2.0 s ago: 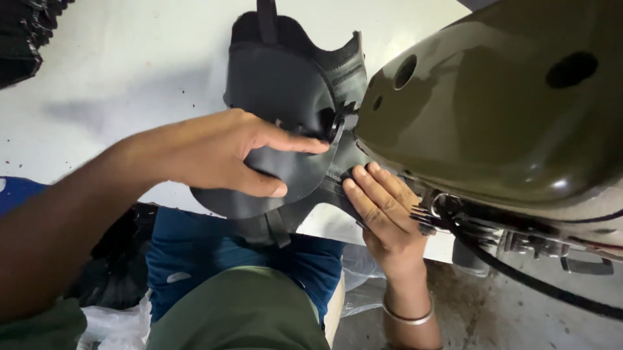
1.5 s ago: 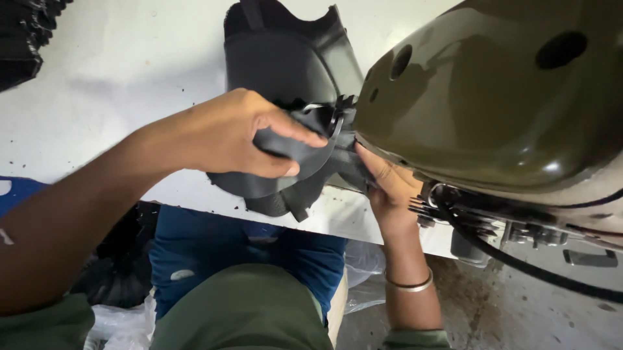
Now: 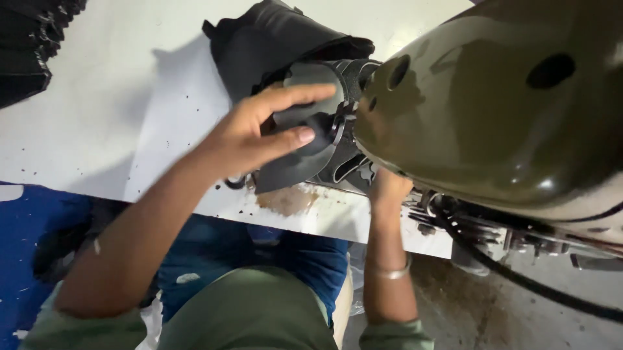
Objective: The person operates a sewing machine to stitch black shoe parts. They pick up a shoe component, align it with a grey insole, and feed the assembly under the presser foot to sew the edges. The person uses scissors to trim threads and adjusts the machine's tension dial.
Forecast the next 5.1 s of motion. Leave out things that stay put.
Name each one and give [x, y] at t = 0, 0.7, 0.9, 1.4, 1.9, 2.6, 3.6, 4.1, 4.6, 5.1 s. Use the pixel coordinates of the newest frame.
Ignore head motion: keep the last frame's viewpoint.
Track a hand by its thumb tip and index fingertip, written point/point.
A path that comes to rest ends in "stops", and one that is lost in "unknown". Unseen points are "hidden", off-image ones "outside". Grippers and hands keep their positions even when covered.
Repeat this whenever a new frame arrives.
black shoe upper with heel patch: [271, 44] [265, 51] [259, 51] [239, 57] [210, 41] [151, 53] hidden hidden hidden hidden
black shoe upper with heel patch: [313, 124] [319, 120] [318, 111] [323, 84] [308, 65] stops
black shoe upper with pull loop: hidden hidden hidden hidden hidden hidden outside outside [213, 209] [217, 229]
black-handled metal scissors: [238, 175] [238, 175] [238, 175] [238, 175] [238, 175] [243, 191] [239, 164] [221, 170] [251, 153] [251, 153]
left hand: [315, 137]/[325, 89] [328, 128]/[338, 74] [324, 126]/[327, 70] [334, 96]/[317, 51] [243, 102]/[238, 81] [198, 107]/[172, 83] [76, 104]/[40, 110] [67, 96]/[23, 79] [253, 272]/[256, 252] [261, 273]/[263, 245]
right hand: [361, 143]/[387, 119] [345, 179]/[360, 189] [352, 166]/[370, 150] [389, 146]/[401, 134] [371, 168]/[372, 173] [273, 212]/[283, 218] [263, 188]/[278, 182] [265, 212]/[275, 206] [290, 244]/[296, 230] [291, 263]/[302, 260]

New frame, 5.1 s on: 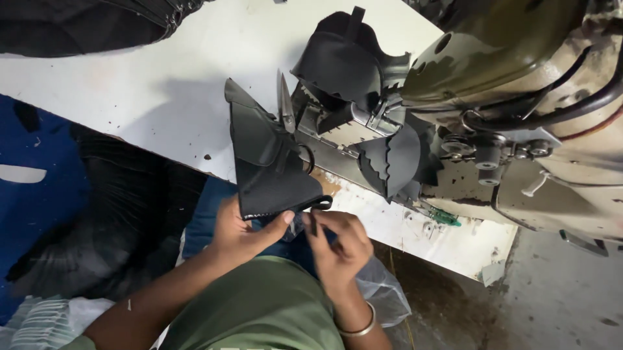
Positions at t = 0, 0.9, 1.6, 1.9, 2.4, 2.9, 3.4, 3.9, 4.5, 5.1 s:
black shoe upper with pull loop: [267, 163] [263, 169] [262, 164] [258, 158] [260, 145] [265, 142] [264, 146] [258, 150] [259, 154] [268, 153]
grey scalloped heel piece: hidden hidden hidden hidden hidden hidden [382, 152] [366, 194] [296, 228] [273, 225]
grey scalloped heel piece: [403, 160] [403, 160] [403, 160] [403, 160] [406, 162] [396, 160] [422, 168] [404, 170] stops
left hand: [291, 215]/[296, 191] [284, 225]/[289, 200] [285, 223]/[287, 200] [284, 221]/[278, 197] [280, 209]/[275, 186] [284, 194]/[279, 172] [285, 199]/[278, 176] [281, 202]/[275, 177] [280, 217]/[274, 209] [278, 236]/[273, 208]
right hand: [312, 219]/[323, 216] [322, 215]/[324, 206] [318, 216]/[321, 205] [323, 209]/[326, 203] [396, 163]/[425, 154] [414, 162]/[427, 159] [426, 184]/[434, 184] [396, 199]/[394, 204] [323, 238]/[328, 225] [298, 231]/[332, 234]

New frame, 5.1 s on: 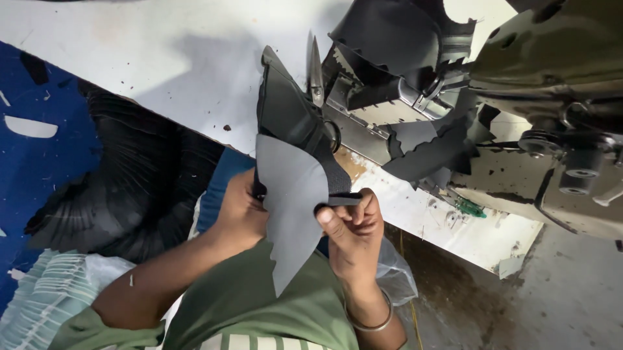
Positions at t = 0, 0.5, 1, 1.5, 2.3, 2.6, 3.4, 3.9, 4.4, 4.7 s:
black shoe upper with pull loop: [295, 126] [294, 128] [288, 124] [292, 138] [292, 143] [287, 154] [401, 194] [403, 144] [398, 132] [384, 130]
grey scalloped heel piece: [292, 204] [303, 207] [317, 191] [303, 194] [295, 186] [285, 192] [359, 195] [368, 137] [368, 126] [361, 120]
left hand: [298, 217]/[294, 187] [289, 209]/[298, 182] [324, 210]/[322, 194] [303, 207]/[296, 197] [295, 202]/[303, 184] [288, 206]/[289, 163] [364, 216]/[406, 166] [388, 151]/[429, 112] [396, 127]/[433, 108] [401, 119]/[423, 107]
right hand: [320, 214]/[356, 220] [325, 208]/[357, 216] [342, 199]/[370, 216] [317, 212]/[326, 157] [303, 217]/[332, 167] [331, 200]/[338, 167] [435, 208]/[428, 198] [449, 174]/[441, 148] [442, 168]/[441, 132] [425, 165]/[432, 148]

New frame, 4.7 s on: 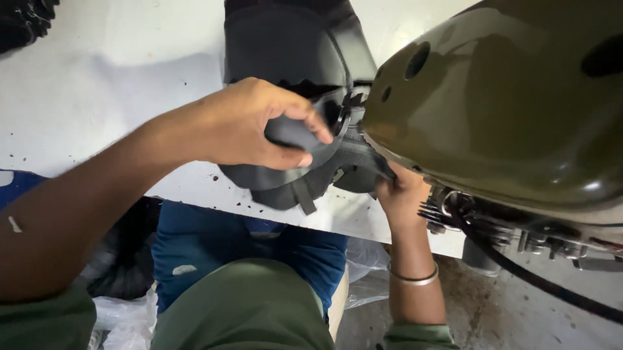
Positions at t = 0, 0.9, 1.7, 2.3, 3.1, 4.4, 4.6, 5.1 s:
black shoe upper with heel patch: [292, 41] [277, 41] [283, 41] [259, 47] [224, 55] [134, 57] [106, 91] hidden
black shoe upper with pull loop: [311, 156] [328, 129] [327, 122] [326, 113] [319, 86] [294, 60] stops
grey scalloped heel piece: [290, 144] [309, 125] [313, 121] [313, 108] [312, 91] [282, 72] stops
black-handled metal scissors: [235, 118] [235, 118] [235, 118] [235, 118] [235, 118] [248, 171] [246, 163] [248, 157]
left hand: [301, 165]/[327, 141] [329, 156]/[324, 115] [322, 143]/[344, 97] [327, 125]/[331, 65] [334, 126]/[304, 37] [159, 124]/[123, 107] [129, 158]/[80, 139] [80, 58]/[21, 40]
right hand: [378, 171]/[381, 153] [354, 91]/[346, 59] [333, 196]/[376, 170] [353, 172]/[360, 186] [404, 150]/[415, 141] [245, 218]/[250, 208] [248, 212]/[249, 204] [248, 193]/[260, 191]

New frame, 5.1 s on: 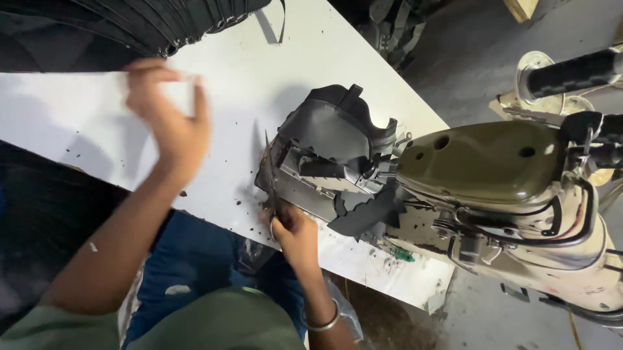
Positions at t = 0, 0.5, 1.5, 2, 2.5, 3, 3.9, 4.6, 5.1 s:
black shoe upper with pull loop: [68, 53] [55, 64] [276, 213] [272, 222] [271, 218] [267, 208] [260, 211] [269, 207] [270, 207]
grey scalloped heel piece: [364, 216] [364, 216] [364, 216] [364, 216] [364, 216] [364, 216] [359, 226] [267, 273] [262, 272]
black-handled metal scissors: [272, 190] [272, 182] [287, 179] stops
left hand: [198, 91]/[174, 72] [165, 56]/[156, 31] [285, 271]/[291, 253] [285, 277]/[293, 258] [289, 275]/[292, 256] [283, 267]/[280, 247] [275, 256]/[274, 238] [271, 274]/[273, 258] [270, 284]/[268, 266]
right hand: [265, 219]/[273, 220] [269, 221]/[280, 215] [302, 268]/[312, 263] [311, 265]/[321, 251] [313, 261]/[309, 258] [349, 237]/[342, 226] [359, 257]/[369, 247] [296, 286]/[308, 271] [294, 281]/[321, 286]

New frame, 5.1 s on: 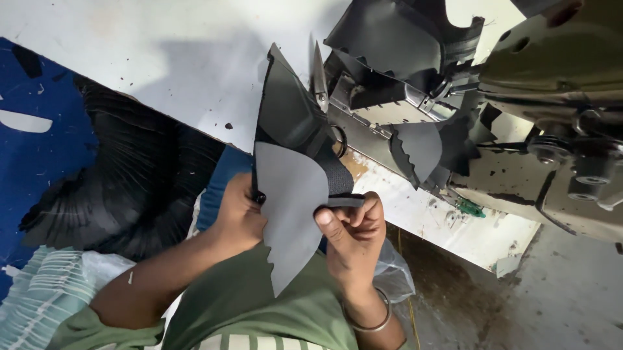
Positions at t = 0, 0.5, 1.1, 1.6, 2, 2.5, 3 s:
black shoe upper with pull loop: [295, 124] [297, 125] [296, 124] [298, 138] [301, 140] [294, 146] [318, 201]
grey scalloped heel piece: [290, 206] [298, 212] [316, 182] [303, 187] [297, 186] [293, 183] [275, 219]
left hand: [297, 218]/[294, 197] [287, 212]/[298, 197] [322, 202]/[318, 199] [305, 206]/[304, 196] [297, 198]/[270, 145] [304, 207]/[311, 182] [281, 251]/[294, 184]
right hand: [323, 215]/[356, 224] [325, 211]/[355, 216] [341, 199]/[369, 215] [324, 213]/[329, 162] [310, 213]/[328, 162] [306, 215]/[329, 166] [381, 217]/[402, 190]

